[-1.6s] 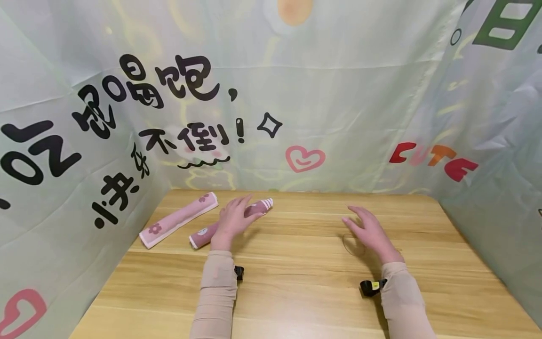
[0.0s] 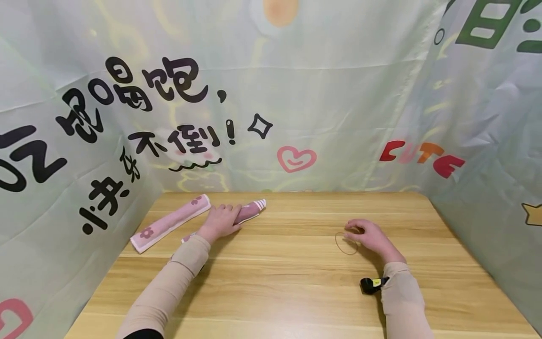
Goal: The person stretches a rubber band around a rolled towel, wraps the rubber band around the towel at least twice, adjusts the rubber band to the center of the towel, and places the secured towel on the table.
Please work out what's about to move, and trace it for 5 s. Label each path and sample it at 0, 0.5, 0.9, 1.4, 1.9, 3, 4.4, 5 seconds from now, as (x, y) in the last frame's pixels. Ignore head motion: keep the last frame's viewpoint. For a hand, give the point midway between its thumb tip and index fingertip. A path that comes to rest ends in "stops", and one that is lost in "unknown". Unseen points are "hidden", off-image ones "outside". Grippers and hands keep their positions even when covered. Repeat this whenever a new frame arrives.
rolled mauve towel with white edges: (224, 224) (224, 225) (224, 224) (222, 223) (223, 220) (236, 213) (261, 212) (273, 216)
thin tan rubber band: (346, 243) (346, 244) (346, 245) (346, 244) (345, 244) (351, 224) (346, 214) (340, 216)
left hand: (246, 217) (244, 220) (244, 220) (241, 216) (242, 212) (254, 204) (280, 205) (290, 210)
right hand: (350, 232) (354, 238) (355, 238) (355, 238) (355, 238) (356, 219) (354, 207) (351, 208)

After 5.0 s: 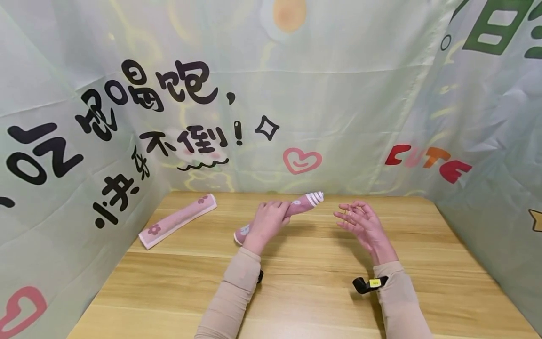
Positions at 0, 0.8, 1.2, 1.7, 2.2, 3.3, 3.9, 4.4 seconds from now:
rolled mauve towel with white edges: (278, 216) (290, 220) (293, 222) (293, 223) (293, 222) (293, 227) stops
thin tan rubber band: (345, 218) (338, 209) (331, 209) (324, 210) (320, 212) (317, 210) stops
left hand: (295, 211) (308, 216) (313, 217) (313, 218) (312, 218) (317, 219) (321, 216) (321, 215)
right hand: (356, 210) (343, 205) (336, 207) (326, 210) (323, 211) stops

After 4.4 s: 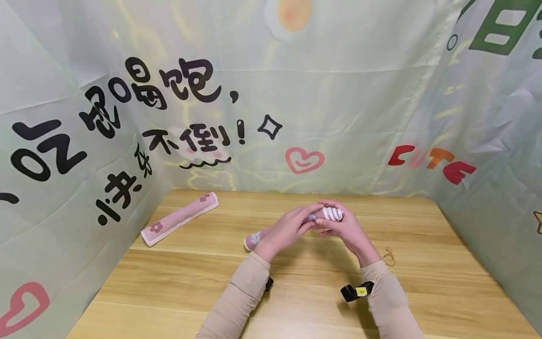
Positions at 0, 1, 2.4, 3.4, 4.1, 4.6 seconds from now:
rolled mauve towel with white edges: (294, 226) (287, 221) (280, 209) (285, 210) (284, 218) (282, 217)
thin tan rubber band: (318, 213) (310, 218) (296, 209) (305, 207) (317, 210) (314, 215)
left hand: (323, 215) (311, 208) (295, 195) (303, 199) (311, 209) (312, 216)
right hand: (323, 213) (315, 218) (320, 221) (326, 202) (323, 205) (315, 215)

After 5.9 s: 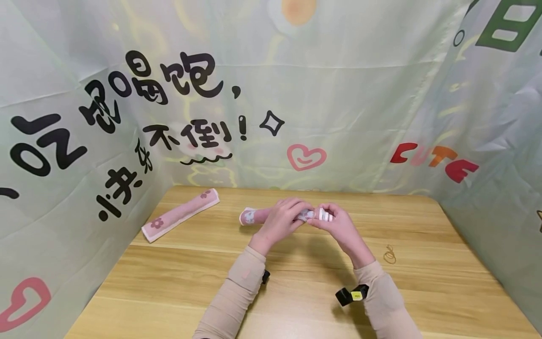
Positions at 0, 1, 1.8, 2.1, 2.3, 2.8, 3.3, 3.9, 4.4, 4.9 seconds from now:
rolled mauve towel with white edges: (285, 216) (287, 211) (314, 213) (319, 216) (322, 217) (326, 221) (327, 223) (326, 225) (332, 231) (333, 235)
thin tan rubber band: (315, 214) (295, 194) (292, 195) (293, 200) (293, 204) (295, 210) (295, 215) (300, 217) (305, 220) (306, 221)
left hand: (315, 215) (299, 194) (303, 195) (305, 201) (302, 205) (296, 206) (299, 213) (300, 216) (307, 219) (308, 220)
right hand: (318, 217) (317, 212) (317, 216) (324, 218) (327, 219) (328, 222) (327, 221) (312, 219) (311, 222) (313, 225)

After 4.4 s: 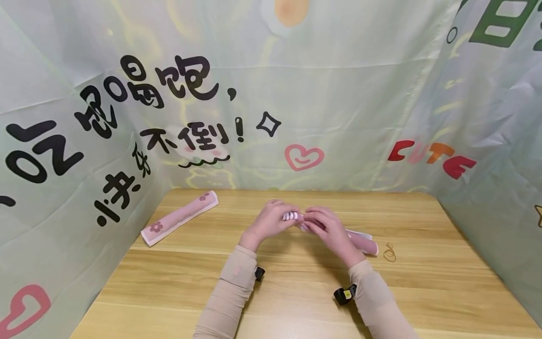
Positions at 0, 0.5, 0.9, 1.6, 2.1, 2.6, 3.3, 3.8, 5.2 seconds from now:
rolled mauve towel with white edges: (330, 231) (332, 234) (325, 234) (317, 228) (314, 225) (317, 227) (315, 225) (318, 224) (324, 228)
left hand: (305, 219) (306, 220) (300, 217) (292, 211) (292, 211) (296, 213) (293, 212) (295, 215) (304, 219)
right hand: (310, 222) (311, 224) (315, 234) (310, 226) (304, 229) (308, 235) (311, 232) (315, 220) (316, 218)

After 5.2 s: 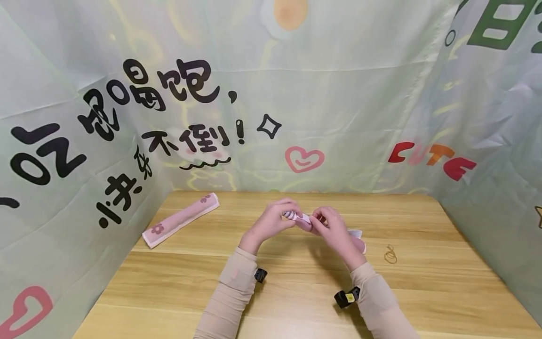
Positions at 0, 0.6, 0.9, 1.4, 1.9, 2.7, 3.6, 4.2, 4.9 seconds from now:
rolled mauve towel with white edges: (324, 230) (325, 230) (324, 230) (318, 225) (320, 224) (313, 224) (312, 233) (309, 225) (310, 228)
thin tan rubber band: (312, 222) (320, 225) (318, 225) (310, 221) (310, 220) (305, 220) stops
left hand: (304, 221) (306, 222) (304, 220) (297, 214) (297, 214) (300, 209) (299, 210) (293, 208) (298, 213)
right hand: (317, 220) (328, 227) (326, 223) (316, 222) (319, 223) (309, 218) (312, 232) (308, 221) (307, 229)

